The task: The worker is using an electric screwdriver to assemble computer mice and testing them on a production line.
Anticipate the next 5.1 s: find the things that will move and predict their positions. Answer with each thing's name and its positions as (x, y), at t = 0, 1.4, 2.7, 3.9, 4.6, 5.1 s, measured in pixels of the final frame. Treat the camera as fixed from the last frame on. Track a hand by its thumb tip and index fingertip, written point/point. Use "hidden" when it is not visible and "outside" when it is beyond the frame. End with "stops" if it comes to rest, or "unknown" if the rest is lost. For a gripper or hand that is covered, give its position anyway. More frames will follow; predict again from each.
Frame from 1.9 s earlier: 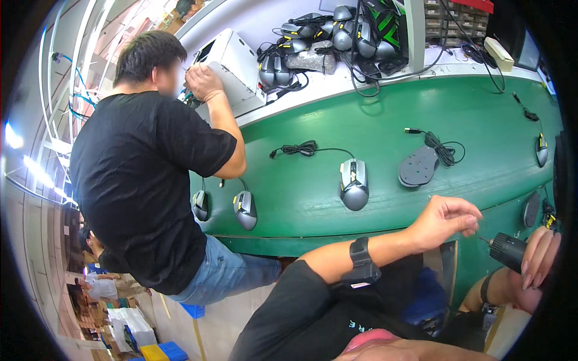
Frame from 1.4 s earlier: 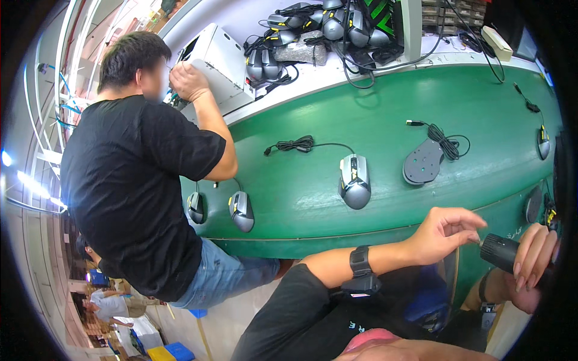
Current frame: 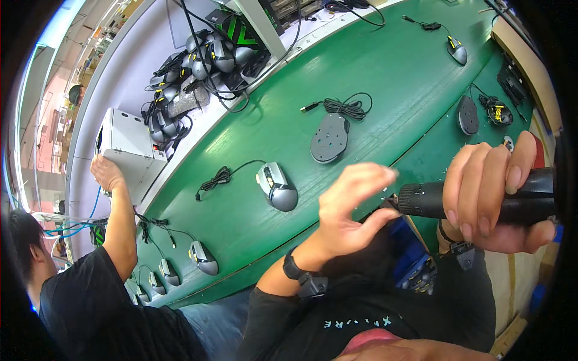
black electric screwdriver: (474, 199) (444, 166) (550, 194) hidden (532, 236) (526, 224)
grey wired gaming mouse: (330, 138) (352, 161) (355, 147) stops
left hand: (386, 201)/(383, 168) (369, 158)/(356, 141) (357, 141)/(331, 122) (396, 201)/(402, 195) (389, 211)/(393, 206) (363, 165)/(347, 124)
right hand: (540, 245)/(520, 171) (500, 238)/(460, 138) unknown

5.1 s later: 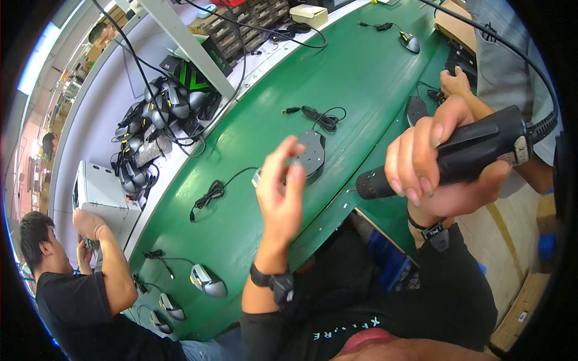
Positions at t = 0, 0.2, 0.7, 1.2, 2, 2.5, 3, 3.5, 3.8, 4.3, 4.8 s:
black electric screwdriver: (452, 156) (459, 161) (446, 178) (412, 211) (509, 208) (521, 238) (505, 254) (492, 254) (451, 231) (431, 272) (469, 291)
grey wired gaming mouse: (309, 155) (315, 150) (344, 174) (347, 180) (332, 149) stops
left hand: (313, 169)/(294, 139) (320, 157)/(290, 131) (360, 174)/(344, 152) (368, 188)/(341, 156) (336, 146)/(313, 134) (405, 204)/(407, 190) (407, 213)/(408, 207) (359, 206)/(354, 195) (376, 234)/(377, 225) (357, 247)/(368, 240) (339, 249)/(348, 243)
right hand: (516, 173)/(445, 127) (527, 180)/(463, 127) (524, 217)/(469, 139) (483, 279)/(438, 184) unknown

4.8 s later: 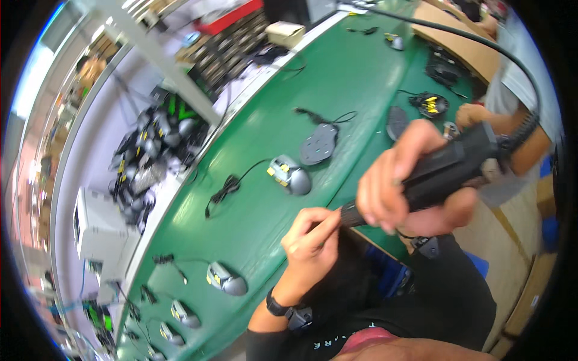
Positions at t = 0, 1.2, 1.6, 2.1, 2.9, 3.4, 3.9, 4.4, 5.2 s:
black electric screwdriver: (426, 178) (443, 148) (424, 140) (443, 133) (422, 140) (418, 138) (450, 156) (463, 160) (487, 131)
grey wired gaming mouse: (319, 144) (319, 144) (329, 134) (353, 119) (336, 137) (334, 134) (342, 102) stops
grey wired gaming mouse: (290, 175) (290, 175) (290, 175) (290, 175) (290, 175) (290, 175) (290, 175) (306, 137) (273, 148)
left hand: (335, 222)/(340, 211) (305, 167)/(299, 153) (332, 139)/(314, 132) (352, 111)/(326, 109) (337, 123)/(332, 119) (337, 120)/(331, 114) (352, 105)/(331, 95) (317, 138)/(290, 135) (273, 161)/(263, 143)
right hand: (482, 206)/(407, 163) (474, 165)/(410, 131) (486, 145)/(429, 108) (505, 150)/(457, 102) (491, 182)/(440, 112) (488, 160)/(427, 109) (513, 191)/(485, 123) (531, 215)/(495, 130) (502, 141)/(453, 106)

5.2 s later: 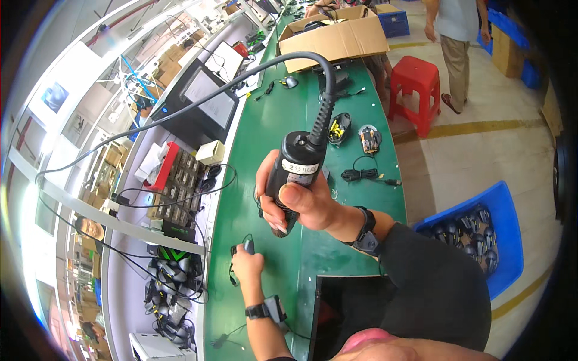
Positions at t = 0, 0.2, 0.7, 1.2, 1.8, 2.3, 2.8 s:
black electric screwdriver: (293, 180) (302, 180) (359, 168) (350, 176) (330, 220) (289, 281) (265, 242)
grey wired gaming mouse: (246, 248) (252, 240) hidden hidden (332, 183) stops
left hand: (253, 256)/(239, 248) (248, 232)/(247, 219) (354, 150)/(314, 162) (350, 167)/(334, 152) outside outside outside
right hand: (285, 193)/(261, 187) (302, 196)/(267, 196) (410, 146)/(333, 185) (429, 143)/(339, 189) (375, 184)/(318, 196) (302, 285)/(274, 268) (270, 223)/(264, 241)

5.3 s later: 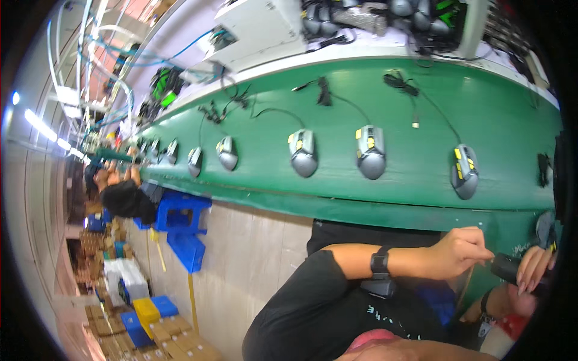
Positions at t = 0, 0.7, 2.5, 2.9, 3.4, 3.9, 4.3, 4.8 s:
black electric screwdriver: (521, 273) hidden (524, 201) hidden hidden hidden hidden hidden
grey wired gaming mouse: (464, 171) (474, 168) (455, 202) (458, 168) (468, 167) stops
left hand: (478, 260)/(488, 256) (483, 178)/(474, 142) (464, 205)/(467, 186) (464, 162)/(463, 138) (500, 265)/(509, 263) (498, 267)/(507, 261) (488, 256)/(501, 253) (485, 241)/(496, 232)

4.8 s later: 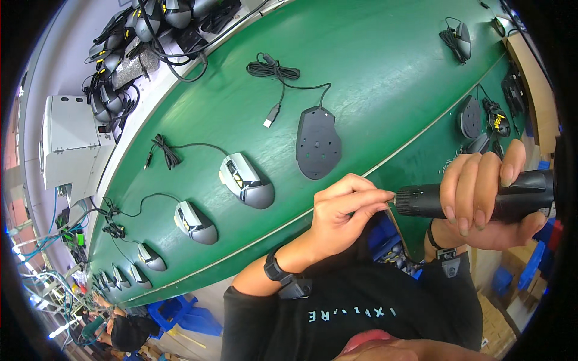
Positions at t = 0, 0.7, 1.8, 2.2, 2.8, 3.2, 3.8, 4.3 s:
black electric screwdriver: (474, 197) (459, 131) (416, 118) (426, 121) (532, 259) (511, 286) (516, 289) (522, 285)
grey wired gaming mouse: (318, 143) (325, 139) (349, 146) (356, 148) (328, 132) (332, 135) stops
left hand: (382, 203)/(389, 192) (333, 133)/(298, 100) (351, 139)/(330, 114) (356, 143)/(337, 115) (334, 123)/(307, 92) (433, 198)/(439, 192) (433, 188)/(433, 181) (413, 189)/(421, 177)
right hand: (537, 224)/(511, 170) (537, 210)/(493, 90) (508, 228)/(449, 86) (517, 225)/(461, 99) unknown

